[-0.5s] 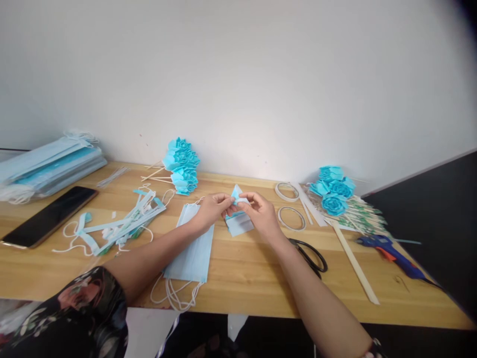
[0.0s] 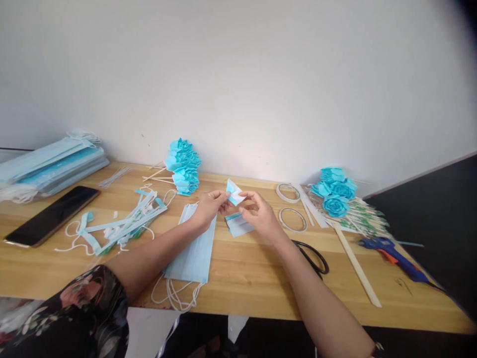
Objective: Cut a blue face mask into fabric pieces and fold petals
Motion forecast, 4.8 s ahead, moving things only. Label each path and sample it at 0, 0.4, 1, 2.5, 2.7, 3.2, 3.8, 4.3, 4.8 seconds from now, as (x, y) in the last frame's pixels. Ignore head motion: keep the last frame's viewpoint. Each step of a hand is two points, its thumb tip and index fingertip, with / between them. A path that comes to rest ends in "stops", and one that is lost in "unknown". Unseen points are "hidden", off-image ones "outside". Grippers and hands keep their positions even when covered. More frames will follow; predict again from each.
small folded blue mask fabric piece: (235, 193) (237, 194) (239, 195) (240, 199) (242, 200) (242, 202) (244, 206) stops
left hand: (233, 192)/(231, 203) (238, 196)/(235, 208) (241, 200)/(237, 210) (243, 205)/(237, 214) (242, 204)/(237, 212) (242, 206)/(236, 214) (243, 205)/(238, 211) (245, 207)/(237, 214) (243, 203)/(237, 209)
right hand: (241, 209)/(239, 196) (242, 204)/(242, 204) (244, 201)/(245, 201) (244, 201)/(245, 204) (248, 197)/(246, 189) (247, 198)/(244, 189) (242, 202)/(242, 188) stops

